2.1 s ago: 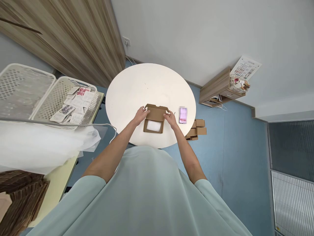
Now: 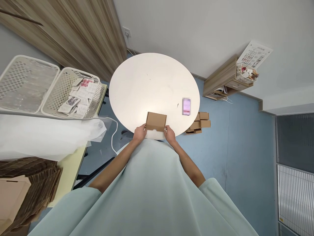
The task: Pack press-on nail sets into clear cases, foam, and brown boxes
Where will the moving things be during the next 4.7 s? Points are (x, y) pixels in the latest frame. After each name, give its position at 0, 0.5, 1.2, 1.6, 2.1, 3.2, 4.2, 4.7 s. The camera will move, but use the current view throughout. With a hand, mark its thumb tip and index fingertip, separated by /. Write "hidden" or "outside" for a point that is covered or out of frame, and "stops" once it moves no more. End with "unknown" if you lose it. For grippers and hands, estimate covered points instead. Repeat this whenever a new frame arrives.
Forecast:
brown cardboard mailer box: (156, 121) (157, 121) (157, 120) (159, 121) (159, 120) (159, 120) (164, 132) (182, 143)
left hand: (146, 130)/(149, 126) (147, 129)/(149, 126) (149, 124)/(149, 120) (150, 121)/(150, 120) (149, 117)/(149, 118) (151, 121)/(148, 118) (157, 138)/(156, 136) (174, 149)/(173, 147)
right hand: (165, 130)/(164, 128) (166, 128)/(165, 127) (166, 125)/(166, 124) (170, 122)/(168, 125) (169, 119)/(169, 119) (168, 120)/(168, 119) (172, 134)/(171, 134) (191, 148)/(192, 147)

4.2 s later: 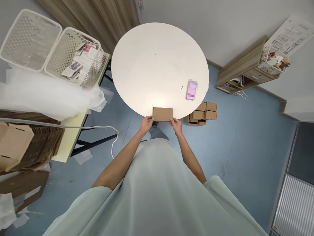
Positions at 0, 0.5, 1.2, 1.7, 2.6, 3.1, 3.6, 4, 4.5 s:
brown cardboard mailer box: (162, 114) (179, 128) (197, 131) (211, 119) (210, 105) stops
left hand: (153, 118)/(153, 117) (169, 133)/(168, 131) (190, 135)/(189, 131) (205, 121)/(204, 119) (206, 108)/(207, 106) (207, 109)/(209, 108) (213, 108)/(213, 108) (194, 110)/(194, 108) (141, 121)/(144, 114)
right hand: (170, 117)/(169, 118) (187, 134)/(188, 134) (207, 138)/(206, 138) (220, 124)/(218, 124) (217, 108)/(215, 108) (217, 110)/(216, 110) (223, 112)/(222, 112) (205, 112)/(205, 112) (156, 122)/(158, 121)

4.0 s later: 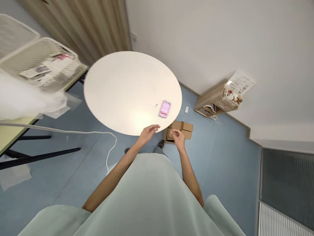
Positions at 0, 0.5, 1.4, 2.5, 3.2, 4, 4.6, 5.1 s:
card of press-on nails: hidden hidden hidden hidden (61, 65) (103, 90) (94, 87) (80, 85)
left hand: (158, 128)/(160, 126) (92, 134)/(101, 128) (12, 85)/(22, 82) (46, 83)/(52, 85) (50, 58)/(58, 65) (96, 86)/(101, 91) (84, 83)/(96, 88) (65, 76)/(84, 84)
right hand: (171, 131)/(172, 132) (113, 137)/(118, 136) (58, 98)/(66, 100) (53, 92)/(66, 95) (77, 83)/(84, 86) (107, 91)/(111, 94) (94, 89)/(103, 94) (80, 90)/(95, 95)

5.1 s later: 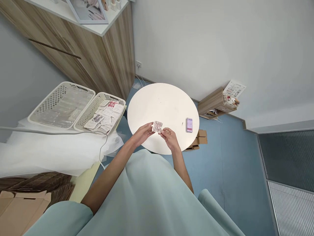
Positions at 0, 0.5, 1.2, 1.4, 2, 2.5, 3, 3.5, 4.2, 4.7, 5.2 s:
card of press-on nails: (157, 127) (154, 128) (155, 126) (156, 124) (155, 127) (156, 126) (158, 128) (159, 130) (163, 131) (162, 131) (162, 128)
left hand: (153, 124)/(156, 124) (154, 127)/(153, 123) (152, 125)/(149, 121) (152, 126)/(151, 121) (156, 127)/(154, 122) (152, 124)/(150, 121) (155, 126)/(153, 126) (154, 125)/(155, 135) (162, 129)/(160, 132) (164, 131)/(162, 126) (162, 128)/(159, 125)
right hand: (161, 130)/(163, 130) (157, 132)/(159, 133) (159, 129)/(160, 131) (161, 128)/(161, 131) (157, 130)/(157, 131) (161, 127)/(161, 130) (162, 129)/(163, 129) (164, 131)/(163, 131) (167, 133)/(167, 131) (163, 134)/(163, 134) (166, 132)/(166, 134)

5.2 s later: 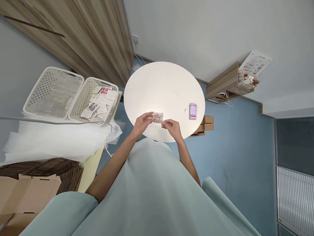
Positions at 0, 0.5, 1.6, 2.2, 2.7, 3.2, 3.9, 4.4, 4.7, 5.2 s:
card of press-on nails: (158, 117) (159, 118) (147, 123) stops
clear hinged plastic case: hidden hidden hidden hidden hidden hidden hidden hidden (49, 97) (61, 107)
left hand: (156, 118)/(154, 113) (161, 120)/(156, 115) (127, 120)/(127, 117) (91, 113)/(93, 109) (68, 107)/(63, 101) (53, 105)/(43, 100) (58, 101)/(44, 100) (61, 99)/(35, 89) (64, 102)/(38, 91) (81, 108)/(62, 103)
right hand: (161, 122)/(162, 124) (164, 122)/(166, 117) (145, 125)/(144, 117) (118, 115)/(117, 117) (95, 113)/(94, 115) (99, 117)/(99, 118) (104, 121)/(104, 123) (110, 118)/(109, 120) (118, 117)/(118, 119) (120, 120)/(120, 121)

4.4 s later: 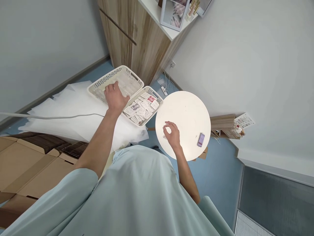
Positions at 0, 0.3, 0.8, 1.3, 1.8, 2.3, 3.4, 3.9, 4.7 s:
clear hinged plastic case: hidden (121, 90) (122, 100) (127, 98) (176, 125) (193, 142) (190, 148) (193, 146) (169, 132)
left hand: (129, 95)/(116, 81) (128, 98)/(116, 83) (136, 107)/(122, 96) (135, 105)/(125, 92) (174, 133)/(173, 124) (193, 150)/(189, 142) (191, 153)/(186, 144) (196, 139)/(190, 138) (169, 131)/(165, 133)
right hand: (165, 128)/(163, 128) (170, 129)/(168, 130) (170, 131)/(169, 132) (167, 131)/(165, 132) (179, 132)/(180, 127) (194, 146)/(192, 137) (192, 153)/(190, 144) (199, 149)/(186, 144) (177, 138)/(175, 137)

